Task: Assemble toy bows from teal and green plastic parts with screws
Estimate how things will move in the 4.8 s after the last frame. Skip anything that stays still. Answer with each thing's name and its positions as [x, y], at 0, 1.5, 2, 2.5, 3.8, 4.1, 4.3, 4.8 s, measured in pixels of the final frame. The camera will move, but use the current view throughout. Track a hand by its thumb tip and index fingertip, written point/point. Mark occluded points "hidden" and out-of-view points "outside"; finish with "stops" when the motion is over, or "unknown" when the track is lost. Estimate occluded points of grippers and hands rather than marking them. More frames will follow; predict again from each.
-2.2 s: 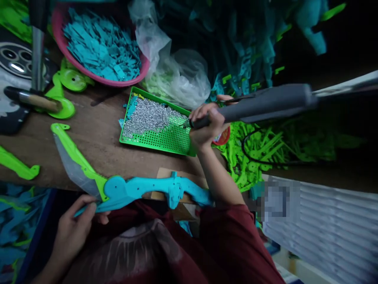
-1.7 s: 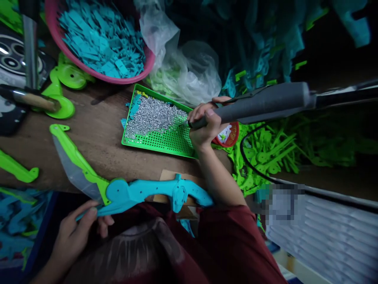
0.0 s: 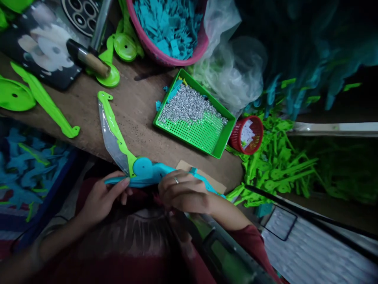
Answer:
grey electric screwdriver: [216, 245] hidden [191, 232] [329, 109] hidden hidden hidden [362, 182]
assembled teal and green toy bow: [186, 180] [180, 174] [166, 173] [194, 180] [155, 180] [160, 183] [164, 183] [197, 194]
left hand: [129, 178]/[129, 192] [126, 174]/[130, 188] [126, 174]/[126, 191] [124, 174]/[128, 185] [122, 176]/[124, 195] [122, 178]/[123, 198] [123, 173]/[124, 191] [185, 221]/[191, 208]

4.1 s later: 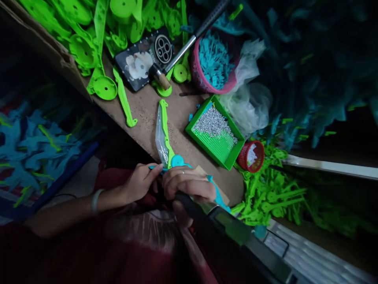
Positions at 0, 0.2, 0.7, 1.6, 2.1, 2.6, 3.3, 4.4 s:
grey electric screwdriver: [254, 235] [248, 238] [350, 188] [366, 186] stops
assembled teal and green toy bow: [195, 174] [199, 175] [217, 194] [227, 192] [219, 193] [208, 189] [201, 196] [199, 194]
small hammer with black handle: [186, 46] [186, 46] [186, 46] [186, 46] [186, 46] [186, 46] [207, 110] [239, 199]
left hand: [163, 165]/[157, 183] [166, 161]/[158, 178] [203, 216]/[209, 206] [233, 215]/[228, 206] [222, 215]/[220, 209] [212, 208]/[220, 205] [195, 198]/[196, 191] [192, 199]/[197, 199]

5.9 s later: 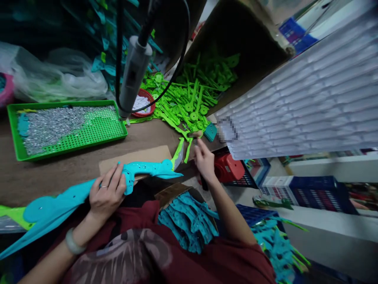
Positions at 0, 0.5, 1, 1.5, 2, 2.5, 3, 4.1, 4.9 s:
assembled teal and green toy bow: [121, 174] [119, 173] [121, 173] [126, 174] [118, 171] [124, 175] [124, 173] [124, 174] [141, 165]
small hammer with black handle: [200, 158] [163, 129] [156, 137] stops
left hand: [127, 180]/[127, 176] [137, 166]/[129, 164] [138, 167]/[133, 159] [137, 169]/[130, 165] [134, 167]/[131, 157] [134, 169]/[134, 165] [134, 169]/[134, 167] [133, 168]/[134, 166] [139, 178]/[143, 161]
right hand: [194, 145]/[195, 137] [153, 128]/[143, 120] [148, 136]/[143, 134] unknown

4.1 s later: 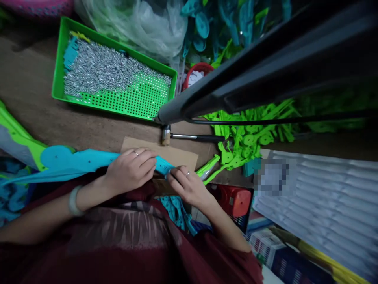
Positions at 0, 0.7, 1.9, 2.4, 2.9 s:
assembled teal and green toy bow: [142, 163] [163, 165] [140, 162] [147, 164] [148, 168]
teal bow half shell with wires: hidden [259, 230] [189, 249] hidden hidden
left hand: [154, 164]/[156, 161] [153, 176]/[168, 163] [145, 175]/[153, 165] [147, 183]/[155, 172] [163, 187]/[147, 167]
right hand: [171, 179]/[166, 176] [183, 162]/[183, 159] [176, 175]/[169, 175] unknown

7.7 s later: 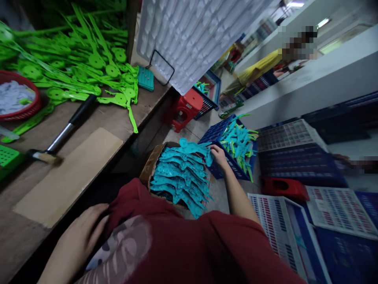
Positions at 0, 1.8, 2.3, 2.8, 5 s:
teal bow half shell with wires: hidden hidden [38, 221] [59, 257] [24, 209]
left hand: [105, 218]/[109, 208] outside outside unknown

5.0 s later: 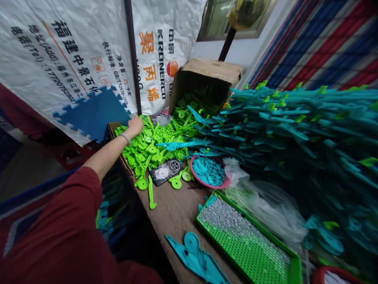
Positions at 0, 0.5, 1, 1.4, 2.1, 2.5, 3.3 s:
teal bow half shell with wires: [224, 281] outside outside outside stops
green bow limb piece: hidden [137, 105] [140, 104] [235, 244] [238, 282] [243, 283] outside
left hand: [146, 126]/[142, 122] [145, 114]/[139, 109] [146, 102]/[145, 105] [251, 253]/[238, 253] outside [228, 282]/outside outside

